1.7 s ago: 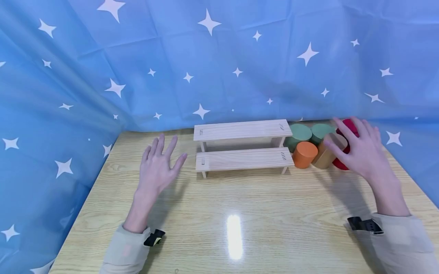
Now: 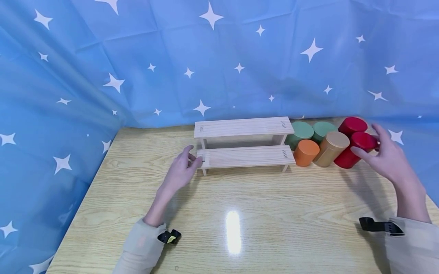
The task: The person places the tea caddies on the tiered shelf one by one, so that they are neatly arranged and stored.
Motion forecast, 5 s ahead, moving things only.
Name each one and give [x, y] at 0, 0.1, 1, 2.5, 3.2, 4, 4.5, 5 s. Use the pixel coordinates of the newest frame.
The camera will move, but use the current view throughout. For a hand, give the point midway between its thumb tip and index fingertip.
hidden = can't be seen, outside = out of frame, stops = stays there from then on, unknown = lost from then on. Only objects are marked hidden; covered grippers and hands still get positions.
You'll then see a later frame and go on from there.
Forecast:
red tea caddy: [355, 150] [355, 150] [356, 149] [379, 128] [352, 129] [323, 136] [301, 139] [283, 143]
right hand: [368, 135] [367, 137] [360, 149] [389, 124] [361, 126] [331, 133] [308, 138] [290, 140]

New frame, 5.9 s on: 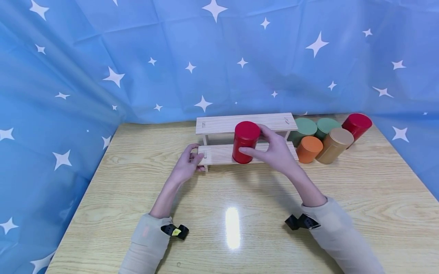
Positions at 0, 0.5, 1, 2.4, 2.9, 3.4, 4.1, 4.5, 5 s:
red tea caddy: [246, 142] [232, 144] [224, 142] [219, 142] stops
right hand: [250, 138] [235, 140] [227, 141] [247, 137] [276, 130] [307, 129] [343, 128] [348, 133] [342, 139]

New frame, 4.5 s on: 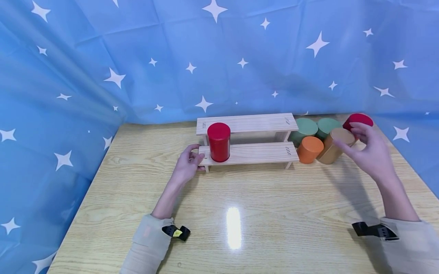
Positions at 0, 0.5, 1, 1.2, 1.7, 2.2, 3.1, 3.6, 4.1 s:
gold tea caddy: [334, 147] [336, 145] [340, 143] [346, 138] [345, 131] [314, 133] [268, 140] [258, 141] [253, 141]
right hand: [349, 133] [343, 139] [350, 136] [354, 132] [356, 124] [322, 127] [272, 134] [262, 134] [257, 134]

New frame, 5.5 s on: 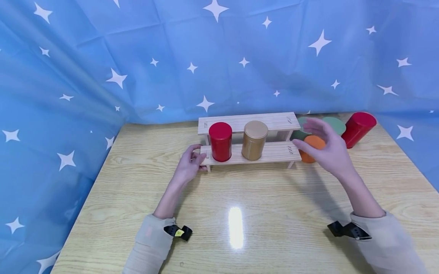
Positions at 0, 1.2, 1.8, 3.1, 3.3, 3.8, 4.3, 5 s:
small orange tea caddy: [311, 149] [312, 148] [316, 147] [281, 145] stops
right hand: [307, 132] [321, 143] [326, 141] [288, 139] [286, 139] [295, 134] [328, 124] [372, 118]

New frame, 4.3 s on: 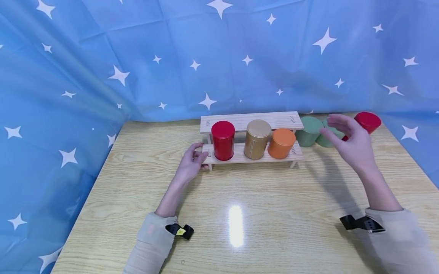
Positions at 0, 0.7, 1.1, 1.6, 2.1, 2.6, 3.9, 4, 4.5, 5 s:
red tea caddy: [366, 123] [366, 123] [366, 123] [360, 129] [360, 129] [364, 125] [341, 102] [335, 100] [303, 95] [272, 92]
right hand: [333, 123] [377, 118] [383, 121] [373, 122] [370, 122] [375, 118] [352, 95] [345, 94] [312, 88] [278, 84]

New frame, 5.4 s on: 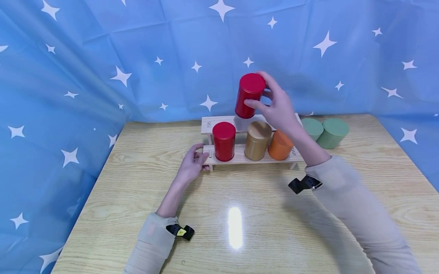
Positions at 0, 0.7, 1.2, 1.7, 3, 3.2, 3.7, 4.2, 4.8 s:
red tea caddy: [250, 95] [225, 102] [223, 106] stops
right hand: [256, 87] [230, 94] [227, 99] [230, 97] [283, 92] [294, 98] [327, 106] [346, 113] [343, 124]

